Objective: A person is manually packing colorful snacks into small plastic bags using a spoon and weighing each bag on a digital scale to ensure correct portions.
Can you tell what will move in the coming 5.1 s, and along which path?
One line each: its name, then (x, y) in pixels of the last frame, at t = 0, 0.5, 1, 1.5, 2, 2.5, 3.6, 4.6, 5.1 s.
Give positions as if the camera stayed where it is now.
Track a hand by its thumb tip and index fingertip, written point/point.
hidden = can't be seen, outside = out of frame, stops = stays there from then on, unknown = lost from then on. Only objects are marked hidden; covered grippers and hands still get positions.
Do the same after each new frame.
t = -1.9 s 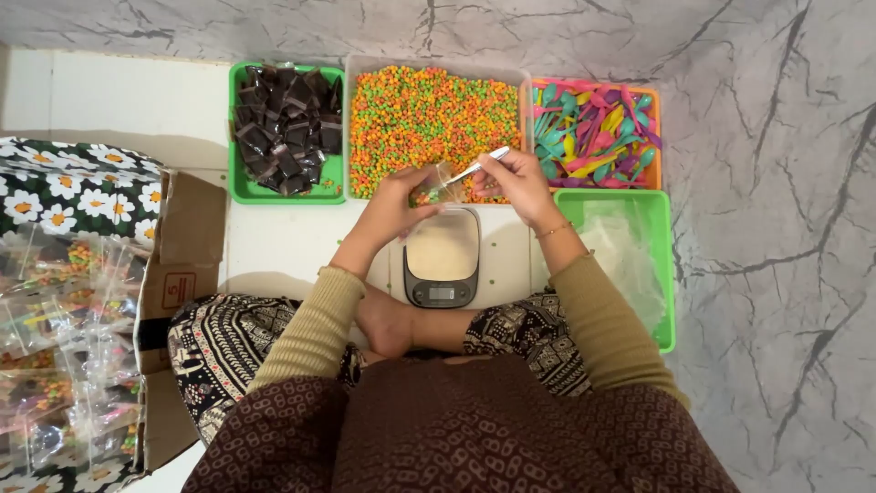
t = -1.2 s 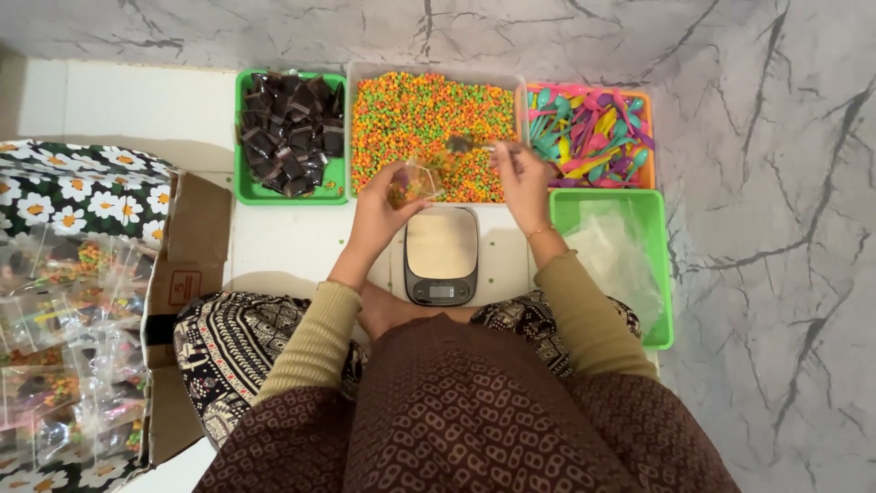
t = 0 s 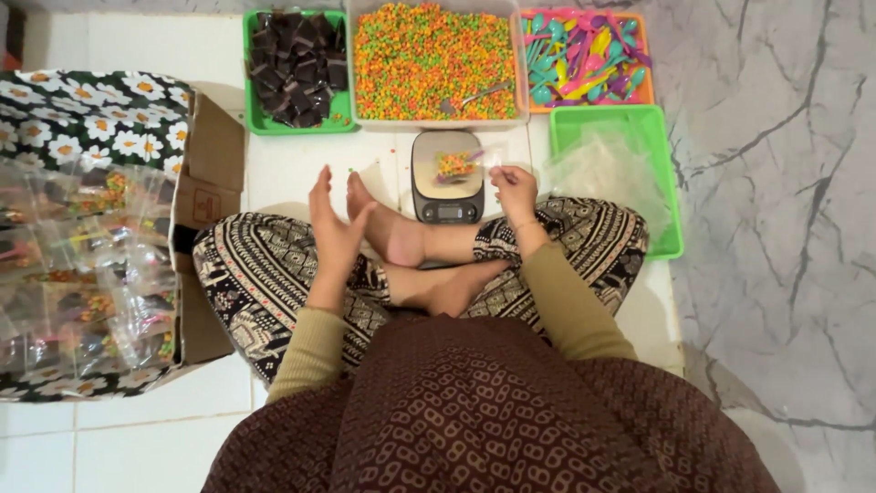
small clear snack bag: (464, 164) (457, 161) (457, 161) (443, 153) (307, 93) (246, 96) (346, 130) (407, 194) (407, 187)
dark chocolate packet: hidden hidden hidden hidden hidden (297, 69) (323, 102) (404, 181) (400, 181)
left hand: (375, 201)/(325, 164) (350, 204)/(302, 180) (343, 205)/(296, 184) (360, 187)/(319, 158) (327, 106)/(287, 67) (270, 92)/(217, 64) (360, 138)/(333, 88) (397, 168)/(392, 153) (391, 155)/(393, 148)
right hand: (492, 172)/(496, 169) (509, 165)/(526, 161) (507, 165)/(521, 162) (471, 146)/(475, 143) (310, 71)/(308, 53) (295, 103)/(296, 95) (341, 135)/(351, 120) (424, 175)/(438, 150) (417, 178)/(417, 172)

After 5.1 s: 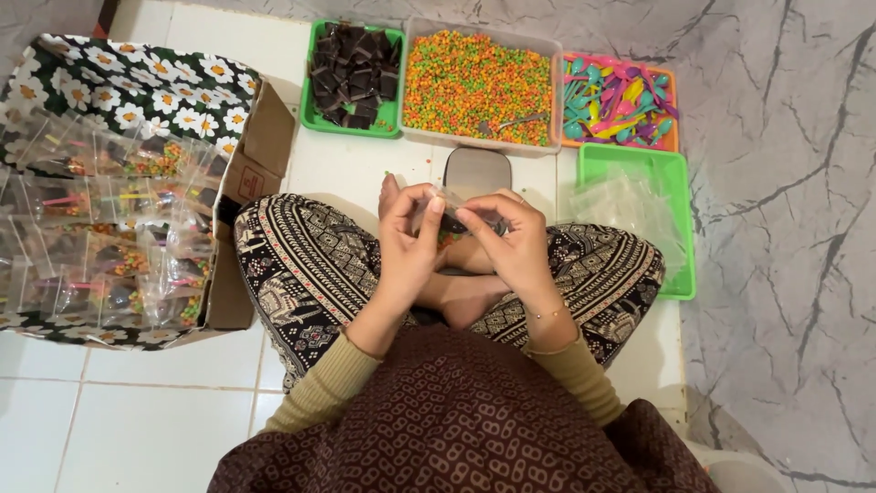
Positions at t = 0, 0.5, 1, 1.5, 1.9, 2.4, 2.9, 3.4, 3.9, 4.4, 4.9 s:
small clear snack bag: (445, 220) (439, 224) (439, 218) (339, 179) (66, 99) (80, 110) (83, 109) (83, 109) (83, 109) hidden hidden
small clear snack bag: hidden hidden hidden hidden hidden hidden hidden hidden (572, 196) (589, 116) (538, 138)
dark chocolate packet: (450, 220) (432, 226) (413, 226) (288, 173) (40, 82) (42, 86) (7, 48) hidden hidden hidden hidden
left hand: (438, 192)/(441, 186) (438, 211)/(432, 198) (431, 219)/(424, 208) (316, 180)/(311, 173) (40, 84)/(34, 79) (52, 112)/(21, 92) (137, 79)/(130, 64) (418, 173)/(420, 163) (443, 189)/(448, 176) (479, 173)/(488, 161) (510, 162)/(507, 159)
right hand: (459, 215)/(460, 210) (453, 222)/(455, 209) (443, 219)/(449, 214) (327, 172)/(323, 160) (352, 192)/(346, 166) (404, 218)/(400, 203) (413, 208)/(408, 194) (571, 195)/(572, 184) (563, 190)/(558, 190) (618, 143)/(627, 139) (536, 147)/(545, 136)

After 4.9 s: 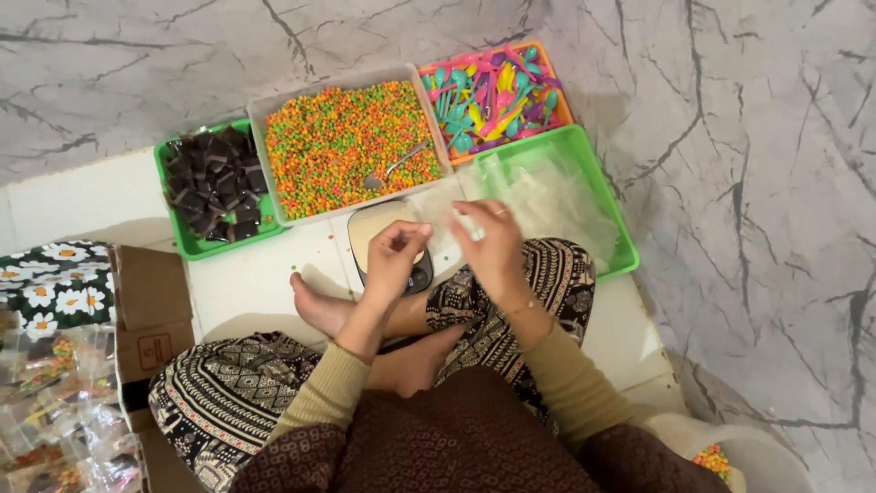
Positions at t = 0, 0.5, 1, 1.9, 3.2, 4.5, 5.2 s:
small clear snack bag: (445, 210) (431, 217) (439, 232) (439, 213) (411, 152) (340, 204) (265, 173)
small teal plastic spoon: hidden hidden hidden hidden (505, 109) (338, 214) (261, 179)
left hand: (431, 231)/(427, 228) (449, 249)/(439, 248) (438, 240)/(432, 250) (460, 236)/(451, 178) (439, 176)/(413, 128) (363, 217)/(331, 181) (291, 182)/(249, 153)
right hand: (447, 219)/(452, 205) (441, 242)/(437, 229) (445, 234)/(438, 224) (456, 209)/(453, 198) (480, 129)/(481, 125) (408, 155)/(405, 150) (409, 155)/(409, 151)

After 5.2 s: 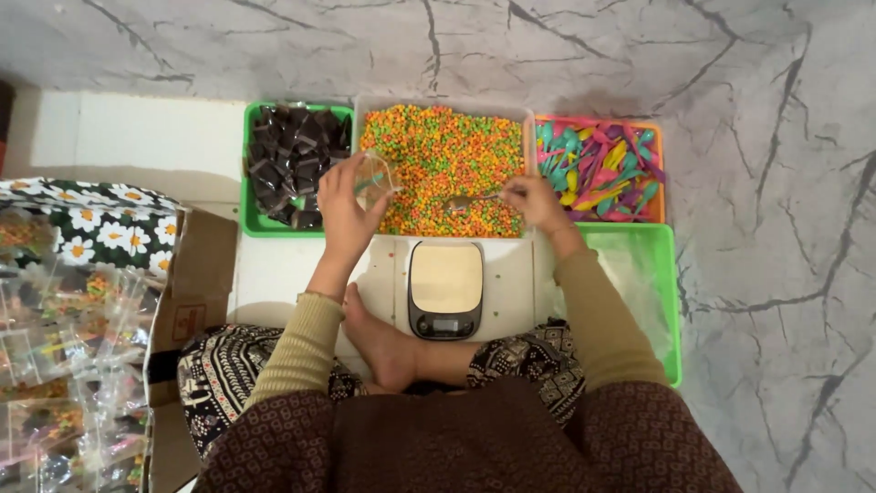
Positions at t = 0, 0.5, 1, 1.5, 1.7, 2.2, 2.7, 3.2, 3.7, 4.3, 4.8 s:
metal spoon: (483, 197) (455, 191) (442, 157) (454, 211) (451, 208) (456, 146) (456, 170) (464, 175) (438, 163) (453, 209) (467, 150)
small clear snack bag: (372, 179) (381, 181) (403, 177) (375, 177) (378, 177) (391, 177) (380, 175) (379, 180) (405, 182) (388, 183) (398, 183)
small teal plastic spoon: (367, 183) (377, 185) (378, 182) (379, 179) (379, 180) (393, 184) hidden hidden hidden (382, 190) hidden
left hand: (392, 195)/(366, 155) (391, 202)/(376, 159) (413, 196)/(396, 161) (397, 188)/(366, 157) (397, 191)/(367, 155) (411, 195)/(383, 155) (399, 187)/(376, 160) (402, 195)/(372, 156) (421, 198)/(397, 164) (409, 200)/(380, 163) (417, 199)/(389, 162)
right hand: (500, 198)/(501, 194) (479, 179)/(473, 186) (453, 146)/(448, 158) (452, 203)/(449, 209) (465, 198)/(463, 206) (484, 130)/(474, 141) (461, 161)/(458, 186) (486, 166)/(483, 171) (450, 149)/(447, 175) (465, 203)/(461, 207) (498, 140)/(488, 145)

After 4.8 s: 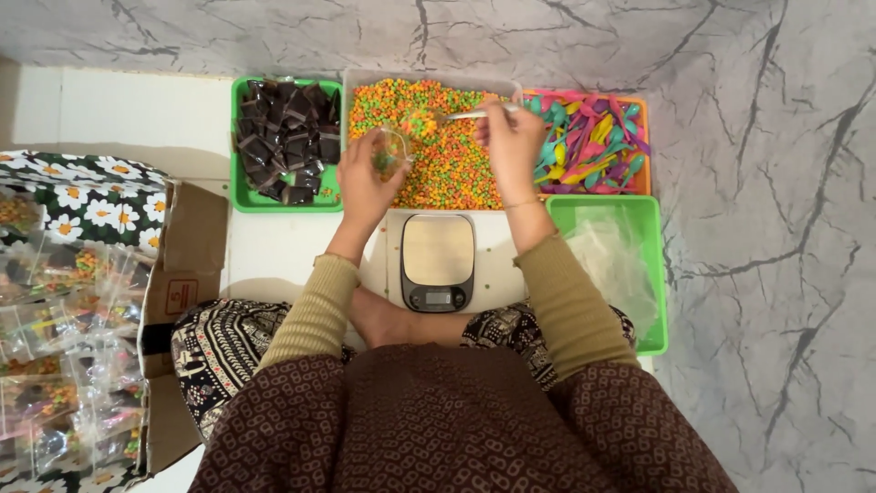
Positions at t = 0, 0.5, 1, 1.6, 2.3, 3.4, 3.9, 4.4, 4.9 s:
metal spoon: (460, 116) (463, 160) (464, 170) (486, 132) hidden (480, 214) stops
small clear snack bag: (390, 152) (385, 148) (380, 154) (403, 157) (443, 222) (453, 290) (450, 306) (457, 259) (455, 254)
small teal plastic spoon: hidden hidden hidden hidden hidden (456, 285) (453, 310) (460, 260) (450, 251)
left hand: (409, 168)/(381, 130) (399, 160)/(382, 132) (403, 168)/(371, 132) (423, 176)/(393, 137) (462, 242)/(436, 187) (479, 303)/(438, 255) (466, 322)/(443, 278) (374, 332)/(328, 301) (370, 322)/(324, 292)
right hand: (490, 104)/(481, 110) (474, 144)/(468, 168) (482, 161)/(478, 168) (514, 128)/(500, 138) (463, 216)/(458, 212) (473, 282)/(464, 278) (465, 321)/(470, 318) (490, 259)/(492, 263) (521, 258)/(529, 258)

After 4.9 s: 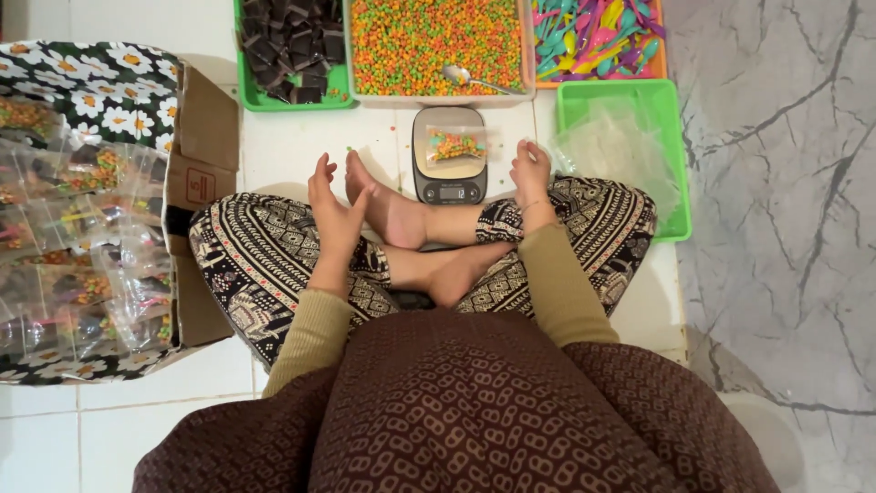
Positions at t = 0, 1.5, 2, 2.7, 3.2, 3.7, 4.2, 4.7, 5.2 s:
metal spoon: (478, 82) (474, 63) (474, 71) (479, 1) (468, 44) (477, 40) (470, 59) stops
small clear snack bag: (457, 145) (419, 89) (412, 74) (421, 68) (432, 80) (413, 67) (407, 75) (426, 118) (450, 140)
small teal plastic spoon: (452, 142) (418, 98) (412, 78) (420, 72) (425, 86) (402, 75) (414, 99) (428, 125) (445, 140)
left hand: (374, 189)/(326, 154) (428, 87)/(411, 44) (417, 63)/(399, 8) (416, 57)/outside (420, 70)/(422, 20) (405, 64)/(395, 19) (431, 51)/(404, 7) (433, 121)/(411, 81) (407, 181)/(327, 126)
right hand: (523, 139)/(532, 145) (476, 38)/(473, 32) (488, 70)/(490, 71) outside (471, 16)/(476, 19) (486, 13)/(498, 21) (470, 33)/(483, 14) (435, 103)/(439, 104) (473, 133)/(478, 130)

